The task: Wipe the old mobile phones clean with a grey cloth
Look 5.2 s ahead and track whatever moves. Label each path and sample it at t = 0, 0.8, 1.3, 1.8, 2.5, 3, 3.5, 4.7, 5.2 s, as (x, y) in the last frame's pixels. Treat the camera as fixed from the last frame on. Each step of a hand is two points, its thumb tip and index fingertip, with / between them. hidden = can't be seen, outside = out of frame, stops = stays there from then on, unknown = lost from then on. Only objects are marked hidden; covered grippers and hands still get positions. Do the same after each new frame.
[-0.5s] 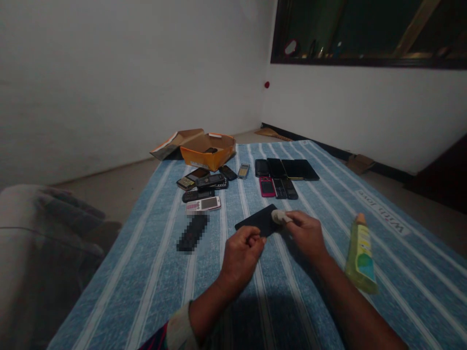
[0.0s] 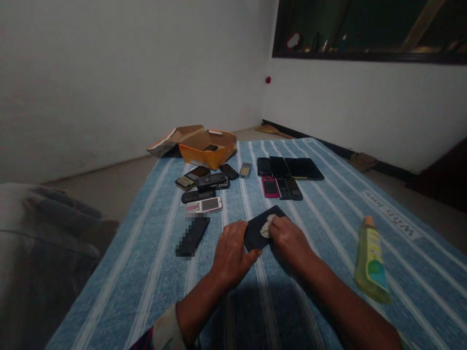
crumpled grey cloth: (267, 227) (262, 238) (282, 217) (275, 212) (270, 211) (265, 223) (258, 239) (257, 242) (247, 235)
left hand: (256, 250)/(252, 230) (252, 255)/(251, 226) (249, 254)/(252, 228) (249, 254)/(251, 225) (250, 253)/(248, 219) (249, 254)/(246, 220) (249, 252)/(247, 220) (248, 258)/(246, 219) (249, 256)/(243, 215)
right hand: (272, 232)/(268, 236) (266, 245)/(261, 245) (286, 223)/(280, 226) (277, 218)/(273, 221) (274, 213)/(269, 217) (278, 211)/(273, 213) (259, 251)/(253, 246) (256, 253)/(252, 251) (248, 242)/(244, 242)

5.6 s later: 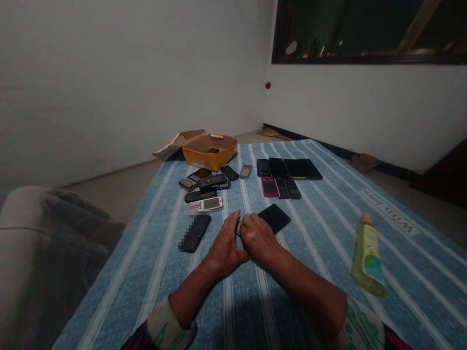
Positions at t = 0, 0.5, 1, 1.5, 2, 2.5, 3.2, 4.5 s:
crumpled grey cloth: (240, 227) (254, 238) (240, 233) (250, 233) (264, 224) (262, 215) hidden (281, 213)
large black smartphone with white edge: (267, 222) (264, 225) (267, 224) (272, 225) (272, 228) (271, 235) (268, 230) (269, 228)
left hand: (249, 251)/(241, 211) (247, 252)/(240, 212) (244, 251)/(239, 212) (249, 250)/(240, 215) (269, 255)/(259, 221) (274, 257)/(263, 222) (267, 252)/(260, 224) (265, 250)/(261, 225)
right hand: (244, 232)/(241, 232) (255, 249)/(253, 252) (242, 237)/(239, 237) (250, 242)/(248, 244) (266, 231)/(262, 229) (266, 217)/(264, 220) (277, 207)/(273, 210) (287, 217)/(283, 220)

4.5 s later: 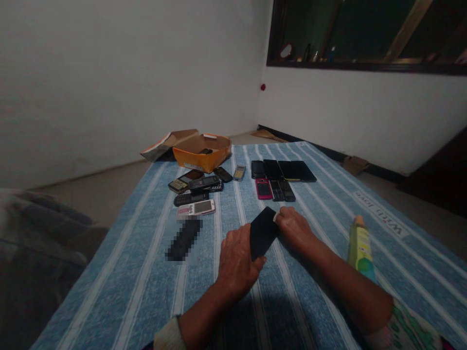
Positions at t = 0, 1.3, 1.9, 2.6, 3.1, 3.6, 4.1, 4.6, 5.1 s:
crumpled grey cloth: (276, 217) hidden (279, 220) (279, 220) (279, 218) (279, 219) (270, 234) (266, 239) (261, 237)
right hand: (281, 221)/(278, 224) (273, 212)/(270, 215) (284, 224)/(281, 227) (283, 226)/(280, 229) (284, 226)/(280, 228) (285, 225)/(282, 228) (273, 245)/(269, 247) (270, 249)/(267, 251) (265, 244)/(264, 246)

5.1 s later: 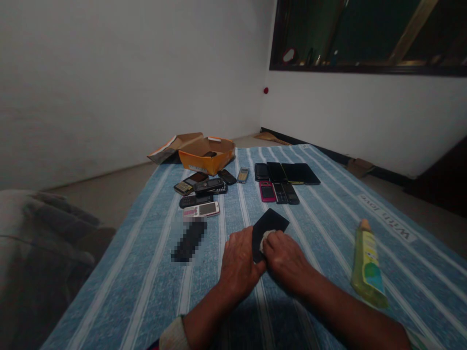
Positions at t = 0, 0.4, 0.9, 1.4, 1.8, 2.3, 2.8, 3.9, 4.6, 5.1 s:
crumpled grey cloth: (266, 239) (271, 219) hidden hidden hidden hidden hidden hidden (274, 214) (274, 214)
right hand: (270, 246)/(268, 248) (273, 228)/(271, 230) (264, 224)/(264, 226) (273, 215)/(271, 218) (270, 216)/(269, 219) (270, 216)/(269, 219) (273, 212)/(271, 215) (273, 213)/(271, 216) (280, 217)/(277, 221) (279, 217)/(276, 220)

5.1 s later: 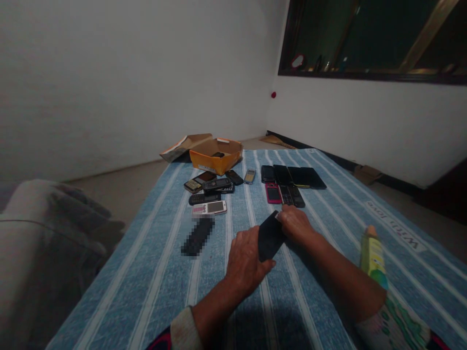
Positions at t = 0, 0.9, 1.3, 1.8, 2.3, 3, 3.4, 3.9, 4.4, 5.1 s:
crumpled grey cloth: (279, 215) (284, 218) (279, 217) (267, 245) (269, 251) (267, 230) (256, 232) (272, 227) (268, 241) (271, 234)
left hand: (269, 261)/(263, 234) (270, 262)/(264, 233) (270, 261)/(263, 233) (263, 261)/(262, 228) (261, 267)/(258, 225) (261, 268)/(257, 224) (259, 266)/(255, 222) (263, 267)/(256, 223) (262, 266)/(256, 224) (262, 262)/(251, 240)
right hand: (284, 218)/(281, 221) (289, 223)/(287, 227) (285, 221)/(282, 223) (268, 261)/(266, 262) (269, 262)/(268, 265) (268, 241)/(268, 243) (258, 241)/(257, 239) (273, 234)/(272, 236) (269, 250)/(267, 253) (276, 241)/(270, 241)

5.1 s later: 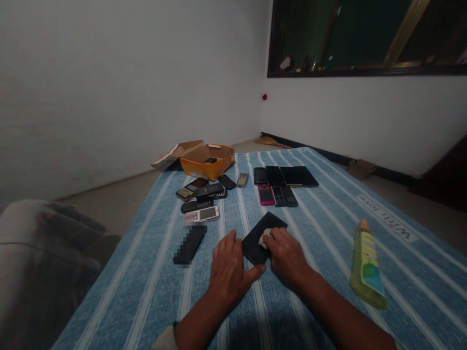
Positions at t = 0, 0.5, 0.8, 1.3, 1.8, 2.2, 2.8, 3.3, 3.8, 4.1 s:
crumpled grey cloth: (265, 237) (270, 230) (285, 210) (280, 216) hidden hidden hidden hidden (288, 210) (289, 211)
large black smartphone with white edge: (263, 238) (262, 235) (266, 232) (264, 236) (270, 230) (268, 233) (269, 233) (273, 231) (267, 237) (273, 232)
left hand: (257, 266)/(245, 245) (251, 262)/(245, 234) (244, 254)/(246, 228) (249, 249)/(249, 236) (245, 246)/(248, 238) (246, 247)/(247, 233) (246, 247)/(245, 228) stops
right hand: (270, 243)/(264, 245) (280, 237)/(266, 232) (293, 217)/(279, 210) (285, 220)/(281, 223) (251, 239)/(250, 243) (261, 233)/(260, 239) (258, 232)/(258, 239) (250, 239)/(251, 245) (288, 217)/(285, 224) (255, 234)/(253, 241)

